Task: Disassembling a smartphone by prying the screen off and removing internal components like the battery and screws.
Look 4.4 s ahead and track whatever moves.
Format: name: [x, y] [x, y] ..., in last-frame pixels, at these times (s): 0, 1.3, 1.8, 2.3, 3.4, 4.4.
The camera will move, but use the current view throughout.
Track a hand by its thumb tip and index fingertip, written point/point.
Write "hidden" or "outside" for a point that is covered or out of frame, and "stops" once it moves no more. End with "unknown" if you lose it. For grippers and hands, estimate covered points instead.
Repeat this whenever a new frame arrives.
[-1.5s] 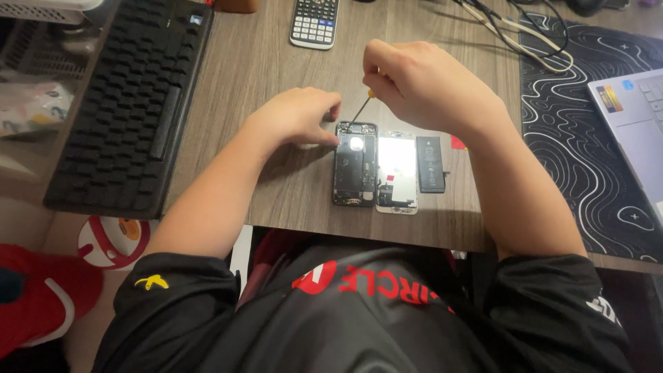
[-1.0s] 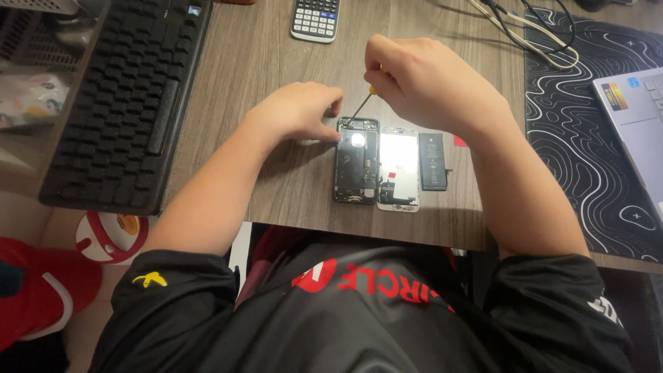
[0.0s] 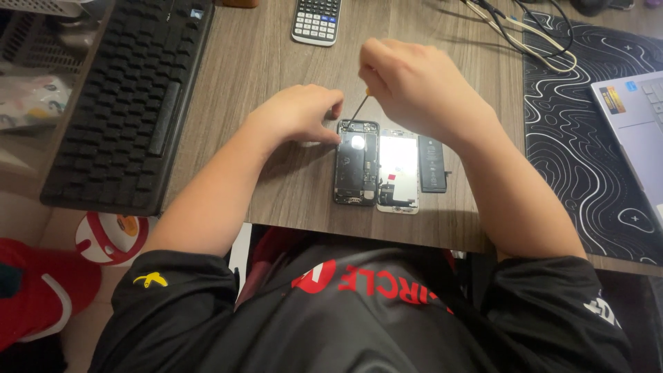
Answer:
right hand: [373, 70]/[382, 79] [375, 76]/[365, 67] [366, 71]/[379, 75] [375, 83]/[356, 80] [384, 71]/[388, 75] [380, 69]/[386, 77]

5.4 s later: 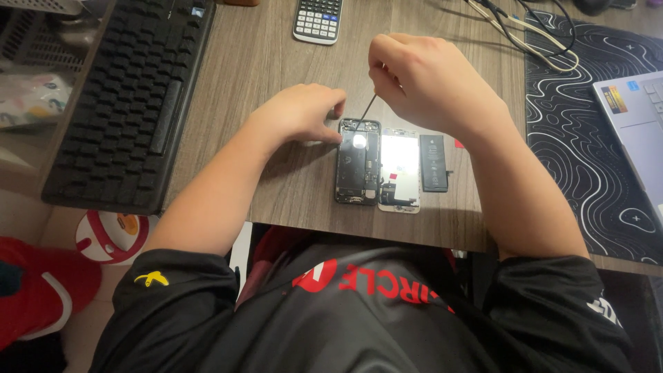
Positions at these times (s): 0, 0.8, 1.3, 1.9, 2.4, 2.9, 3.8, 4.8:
right hand: [382, 70]/[391, 76] [379, 70]/[381, 75] [385, 72]/[378, 75] [378, 68]/[397, 84] [381, 74]/[388, 81] [383, 76]/[373, 74] [377, 76]/[367, 74] [371, 72]/[387, 79]

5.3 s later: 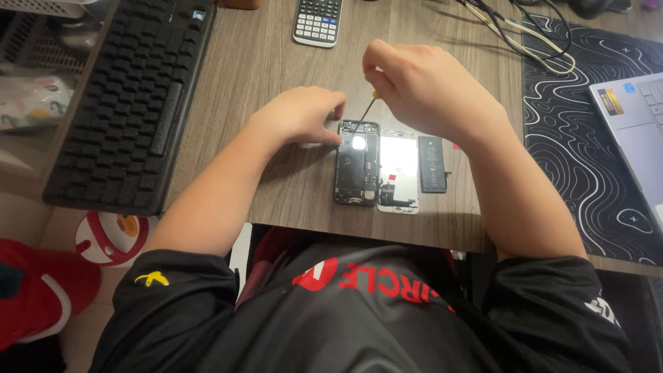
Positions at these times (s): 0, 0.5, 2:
right hand: [379, 73]/[385, 82] [374, 85]/[373, 79] [382, 83]/[372, 76]

